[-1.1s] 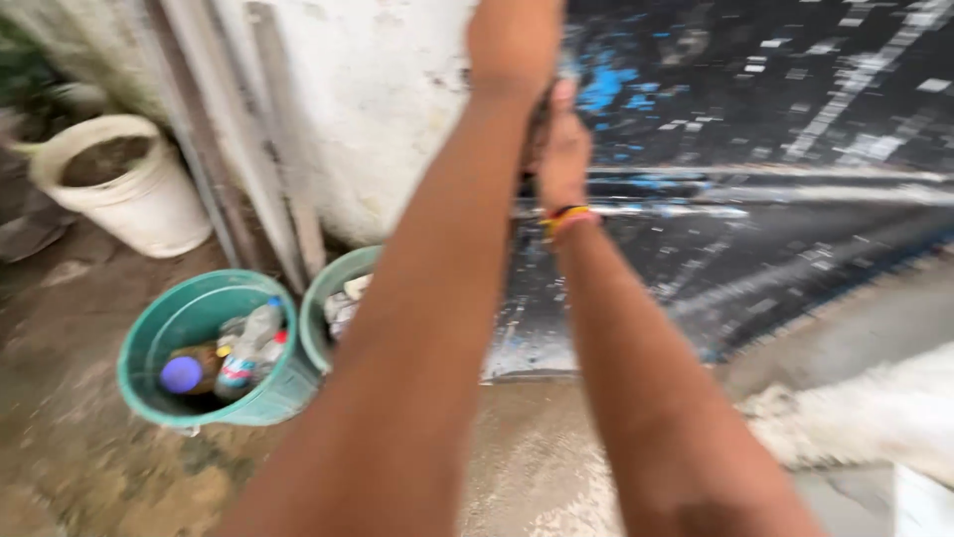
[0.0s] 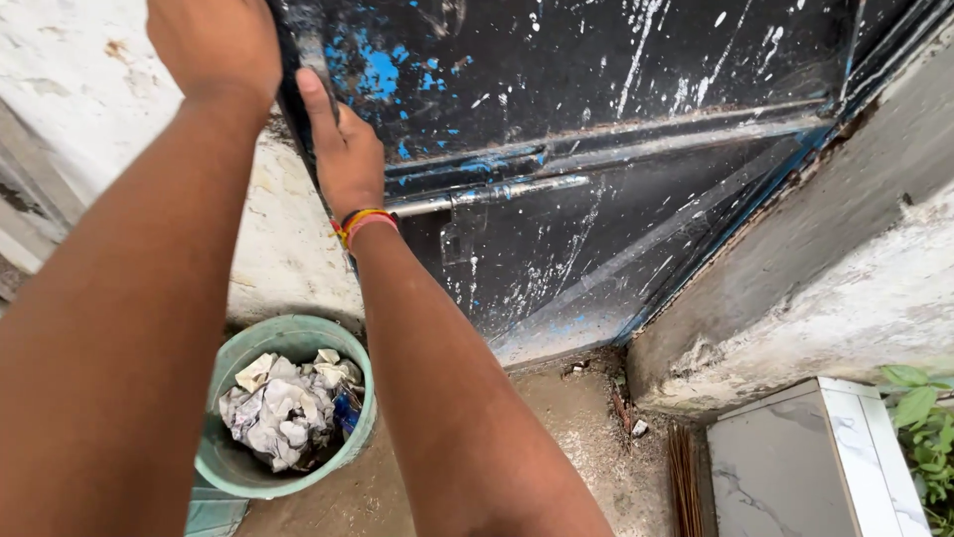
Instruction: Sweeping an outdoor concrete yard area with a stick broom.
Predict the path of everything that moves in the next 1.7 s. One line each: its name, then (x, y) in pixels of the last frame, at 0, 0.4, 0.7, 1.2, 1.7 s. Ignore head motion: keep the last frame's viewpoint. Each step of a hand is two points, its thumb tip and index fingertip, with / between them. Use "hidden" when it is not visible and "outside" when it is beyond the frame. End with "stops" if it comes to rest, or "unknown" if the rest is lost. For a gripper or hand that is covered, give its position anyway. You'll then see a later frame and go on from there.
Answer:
black paint-splattered metal door: (574, 149) (572, 145) (568, 137) (541, 148) (541, 148)
right hand: (307, 74)/(323, 145) (308, 69)/(327, 141) (361, 115)/(354, 127) (608, 399)/(619, 395) (584, 380)/(597, 373)

